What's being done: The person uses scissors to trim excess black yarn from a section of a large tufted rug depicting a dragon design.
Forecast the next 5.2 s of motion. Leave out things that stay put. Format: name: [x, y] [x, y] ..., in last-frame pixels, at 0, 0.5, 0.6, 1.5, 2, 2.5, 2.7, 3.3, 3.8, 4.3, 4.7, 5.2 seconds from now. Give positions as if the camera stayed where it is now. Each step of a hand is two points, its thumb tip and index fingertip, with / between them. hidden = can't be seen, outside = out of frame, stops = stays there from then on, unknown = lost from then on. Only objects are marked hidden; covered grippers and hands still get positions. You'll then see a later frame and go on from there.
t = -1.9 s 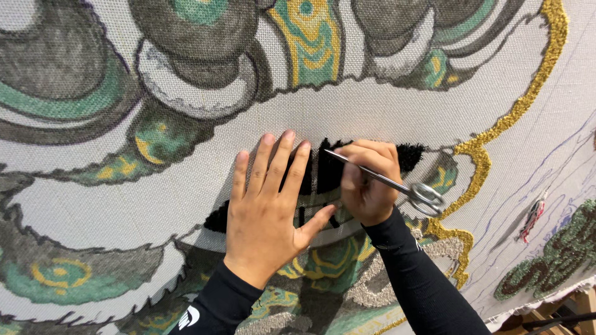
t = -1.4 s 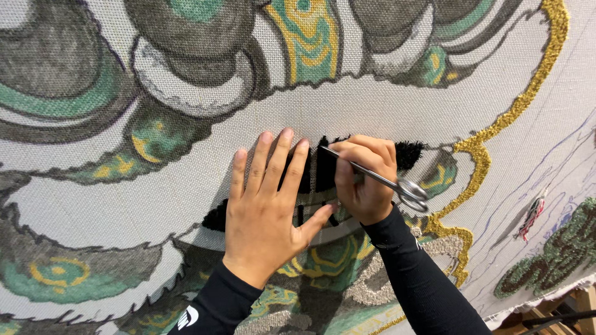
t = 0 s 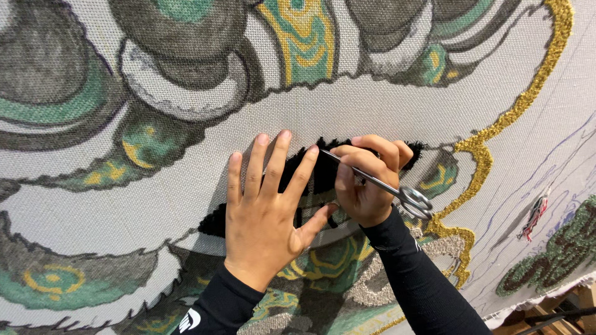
silver metal scissors: [379, 182] [378, 181] [385, 185] [376, 180] [378, 179] [375, 178] [385, 185] [386, 178] [385, 178] [393, 187] [374, 175] [375, 177]
right hand: [345, 157]/[346, 158] [344, 158]/[345, 159] [352, 160]/[357, 160] [345, 156]/[347, 156] [345, 154]/[349, 154] [341, 154]/[344, 152] [350, 158]/[355, 159] [351, 156]/[355, 156] [349, 155]/[351, 154] [358, 160]/[362, 160] [341, 153]/[343, 153] [341, 152]/[342, 151]

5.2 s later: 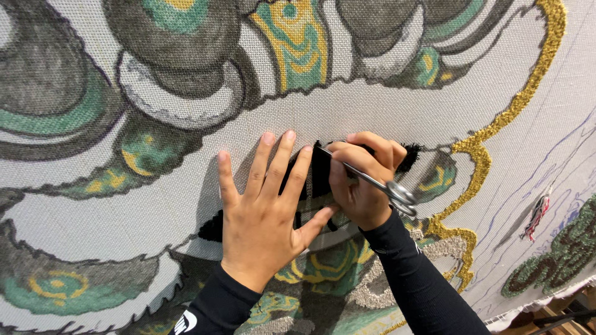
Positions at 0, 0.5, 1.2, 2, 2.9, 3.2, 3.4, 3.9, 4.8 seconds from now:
silver metal scissors: [370, 180] [376, 182] [384, 186] [387, 182] [384, 174] [377, 168] [386, 180] [389, 180] [380, 171]
right hand: [335, 156]/[336, 155] [342, 158]/[343, 158] [350, 161]/[354, 161] [351, 159]/[356, 159] [347, 155]/[350, 156] [341, 151]/[342, 148] [348, 156]/[351, 157] [351, 158]/[356, 158] [345, 154]/[346, 151]

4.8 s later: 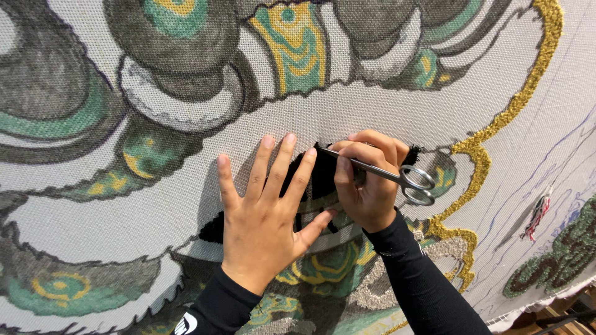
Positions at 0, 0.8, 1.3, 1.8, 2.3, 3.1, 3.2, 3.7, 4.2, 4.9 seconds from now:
silver metal scissors: [379, 171] [381, 163] [390, 173] [391, 178] [387, 180] [420, 188] [420, 189] [395, 190] [383, 183] [388, 183]
left hand: [330, 214]/[309, 154] [331, 214]/[308, 152] [331, 212]/[306, 151] [333, 213]/[305, 152] [332, 212]/[307, 151] [341, 222]/[319, 159] [343, 225]/[329, 166] [340, 227]/[325, 166] [340, 231]/[324, 168] [342, 229]/[322, 170]
right hand: [344, 154]/[345, 151] [344, 149]/[345, 146] [352, 156]/[356, 155] [352, 157]/[356, 157] [349, 159]/[354, 158] [384, 173]/[385, 161] [384, 174]/[386, 163] [358, 176]/[361, 168] [343, 169]/[346, 165] [349, 168]/[352, 165]

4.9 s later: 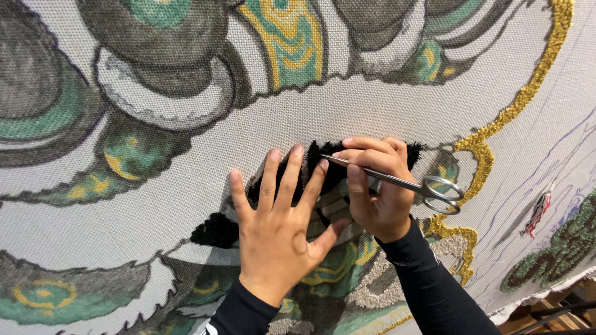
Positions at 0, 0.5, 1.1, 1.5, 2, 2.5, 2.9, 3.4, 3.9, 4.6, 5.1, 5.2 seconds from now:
silver metal scissors: [393, 179] [371, 181] [381, 179] [381, 178] [364, 177] [375, 180] [364, 180] [373, 186] [377, 190] [380, 194] [376, 191] [374, 190]
left hand: [342, 224]/[322, 163] [342, 224]/[318, 163] [342, 227]/[321, 164] [346, 227]/[320, 167] [351, 223]/[318, 169] [352, 226]/[321, 167] [346, 224]/[312, 168] [348, 227]/[315, 170] [347, 228]/[313, 170] [348, 228]/[308, 176] [349, 228]/[303, 164] [349, 228]/[303, 162]
right hand: [352, 162]/[356, 159] [332, 160]/[333, 156] [344, 162]/[341, 158] [340, 160]/[344, 158] [327, 155]/[330, 152] [336, 161]/[340, 157] [328, 157]/[331, 156] [333, 166]/[339, 161] [336, 168]/[343, 163] [340, 169]/[347, 166] [337, 168]/[344, 164] [337, 165]/[342, 164]

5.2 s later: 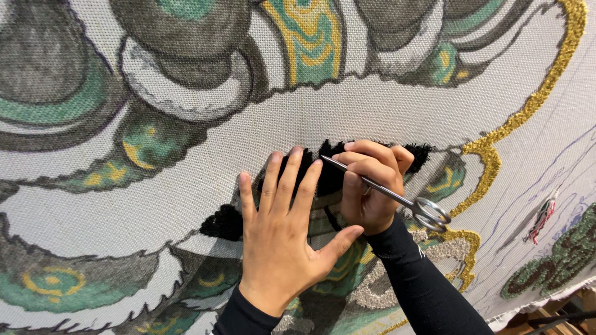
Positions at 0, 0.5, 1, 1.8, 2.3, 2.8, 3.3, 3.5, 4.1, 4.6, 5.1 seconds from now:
silver metal scissors: [386, 192] [384, 193] [386, 194] [392, 197] [416, 189] [431, 180] [421, 186] [404, 196] [409, 191] [396, 184] [388, 178]
left hand: [359, 229]/[315, 161] [360, 231]/[314, 159] [362, 232]/[313, 159] [360, 229]/[312, 157] [362, 227]/[330, 159] [363, 228]/[341, 166] [359, 232]/[336, 171] [356, 232]/[338, 174] [361, 229]/[333, 164] [354, 227]/[334, 164] [351, 220]/[330, 159]
right hand: [349, 165]/[355, 164] [344, 169]/[352, 164] [349, 168]/[355, 165] [352, 172]/[359, 168] [377, 170]/[380, 164] [404, 171]/[400, 160] [388, 181]/[392, 166] [370, 183]/[369, 170] [372, 174]/[376, 166] [360, 168]/[361, 162] [352, 163]/[351, 157]

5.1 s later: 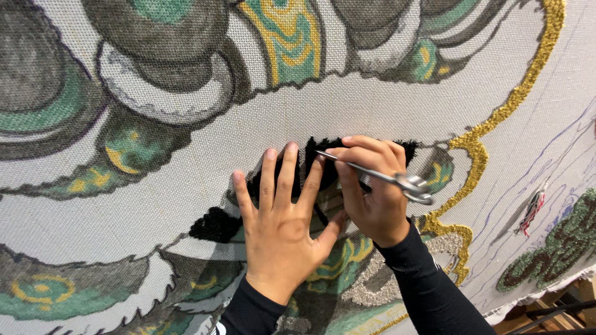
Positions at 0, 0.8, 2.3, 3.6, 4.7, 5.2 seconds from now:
left hand: [342, 217]/[319, 158] [338, 214]/[319, 157] [330, 221]/[320, 163] stops
right hand: [340, 160]/[339, 155] [333, 158]/[331, 150] [345, 162]/[351, 158] [348, 160]/[352, 157] [341, 161]/[336, 154] [331, 159]/[333, 155]

